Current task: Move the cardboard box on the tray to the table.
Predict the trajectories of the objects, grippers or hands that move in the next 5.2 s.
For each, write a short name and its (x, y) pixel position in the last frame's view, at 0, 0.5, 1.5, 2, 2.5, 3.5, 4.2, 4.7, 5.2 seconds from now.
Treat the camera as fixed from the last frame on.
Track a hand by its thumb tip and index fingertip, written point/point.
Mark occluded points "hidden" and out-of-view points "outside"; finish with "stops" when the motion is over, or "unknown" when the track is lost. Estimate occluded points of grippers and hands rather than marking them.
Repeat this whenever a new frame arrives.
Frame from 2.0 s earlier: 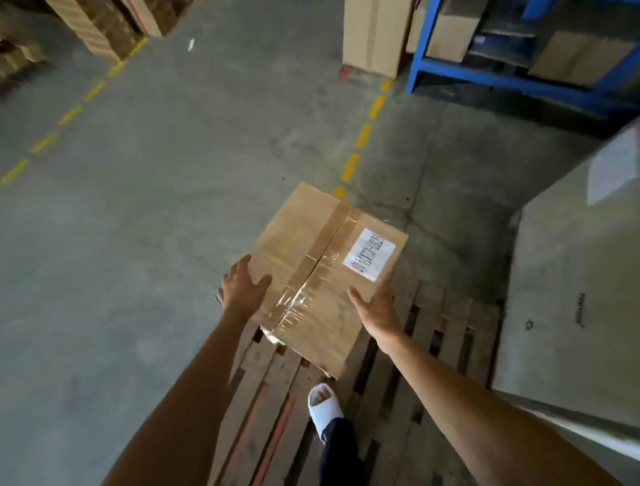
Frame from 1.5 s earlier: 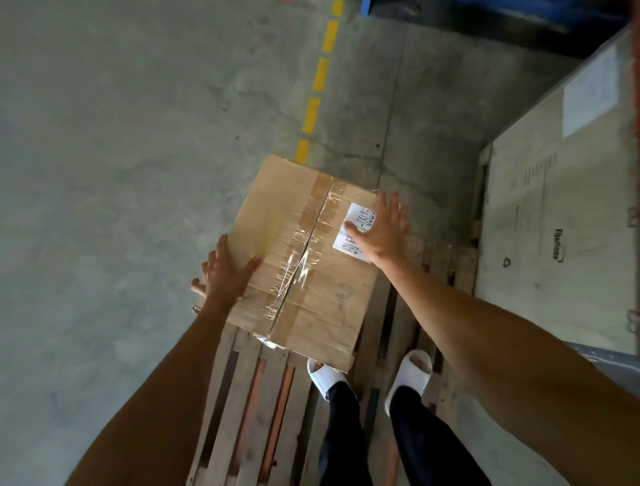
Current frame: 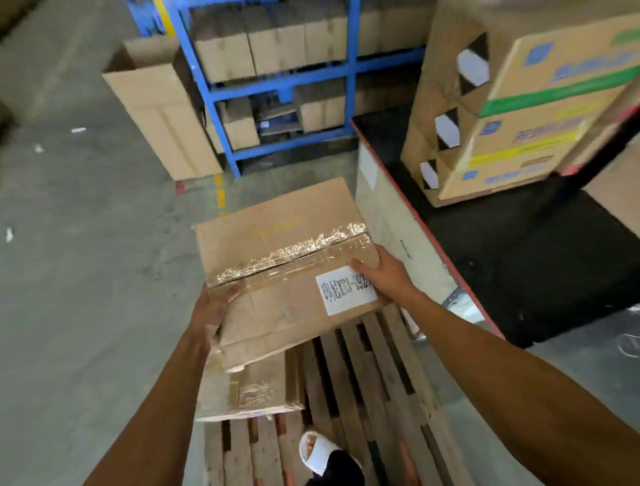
taped cardboard box with white label and yellow stripe: (288, 269) (474, 242) (541, 219) (529, 223) (524, 226) (519, 268) stops
taped cardboard box with white label and yellow stripe: (245, 386) (245, 386) (245, 386) (245, 386) (245, 386) (245, 386) (245, 386) (245, 386) (213, 342)
left hand: (248, 285)/(236, 276) (454, 251)/(442, 247) (561, 206)/(546, 200) (576, 218)/(554, 218) (585, 219)/(577, 217) (560, 295)/(534, 287) (366, 401)/(360, 395) (245, 402)/(235, 408) (240, 392)/(239, 401)
right hand: (348, 261)/(358, 253) (619, 249)/(608, 243) outside outside/(639, 188) outside (588, 257)/(569, 245) (383, 336)/(371, 330) (264, 340)/(262, 321) (242, 325)/(245, 301)

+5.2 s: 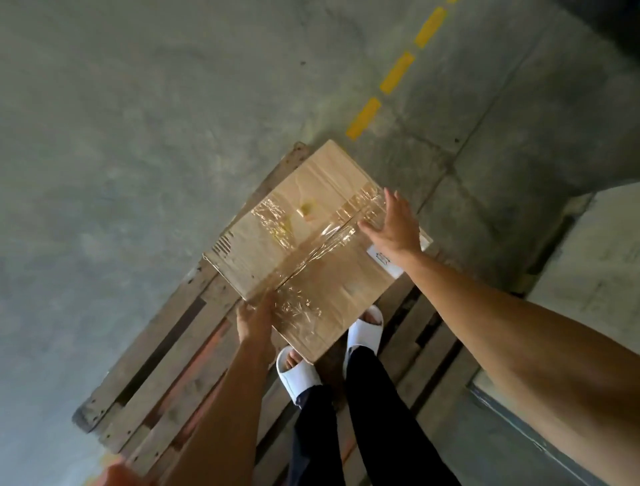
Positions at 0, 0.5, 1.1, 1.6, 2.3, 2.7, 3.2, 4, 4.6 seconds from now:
taped cardboard box with white label and yellow stripe: (312, 251) (317, 267) (359, 264) outside hidden hidden outside outside outside
left hand: (276, 293)/(267, 294) (283, 293)/(273, 289) (284, 248)/(278, 222) unknown
right hand: (355, 220)/(387, 189) (380, 245)/(399, 253) (485, 312)/(499, 299) unknown

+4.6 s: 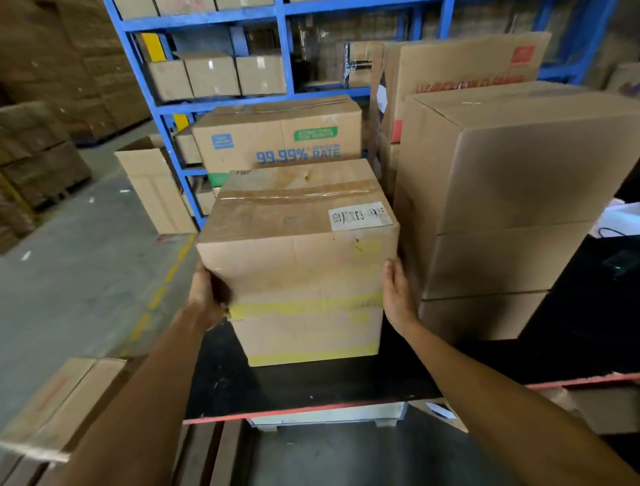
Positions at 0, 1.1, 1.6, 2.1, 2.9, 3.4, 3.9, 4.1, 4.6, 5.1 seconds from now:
taped cardboard box with white label and yellow stripe: (298, 238) (297, 239) (298, 281) stops
Glodway cardboard box with red print: (65, 403) (65, 403) (65, 403) (65, 403) (65, 403) (65, 403) (67, 394) (68, 392) (47, 385) outside
left hand: (205, 254)/(231, 257) (226, 294)/(234, 308) (117, 436)/(133, 426) outside outside outside (32, 423)/(35, 427) (35, 411)/(24, 419) (7, 404)/(9, 409) outside
right hand: (387, 260)/(382, 252) (369, 306)/(383, 293) (211, 376)/(217, 367) (15, 422)/(29, 413) outside (40, 353)/(61, 344) (92, 366)/(116, 365) (97, 370)/(125, 372) (77, 361)/(99, 364) outside/(39, 291)

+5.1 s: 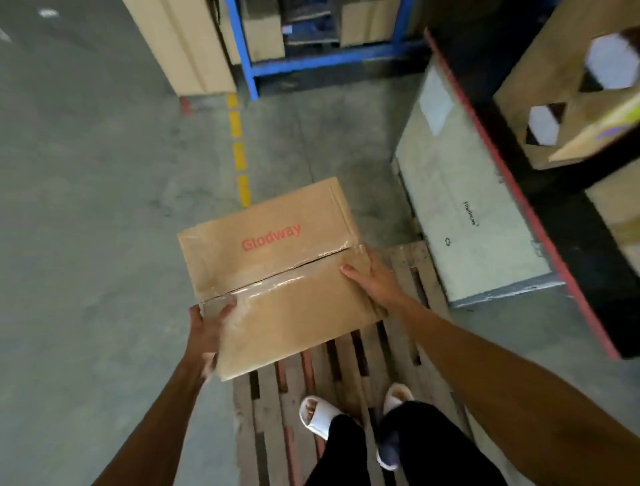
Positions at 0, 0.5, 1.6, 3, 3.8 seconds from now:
Glodway cardboard box with red print: (282, 276) (452, 225) hidden outside outside
left hand: (239, 303)/(214, 305) (376, 239)/(355, 231) unknown
right hand: (338, 264)/(355, 245) (619, 268)/(600, 228) unknown

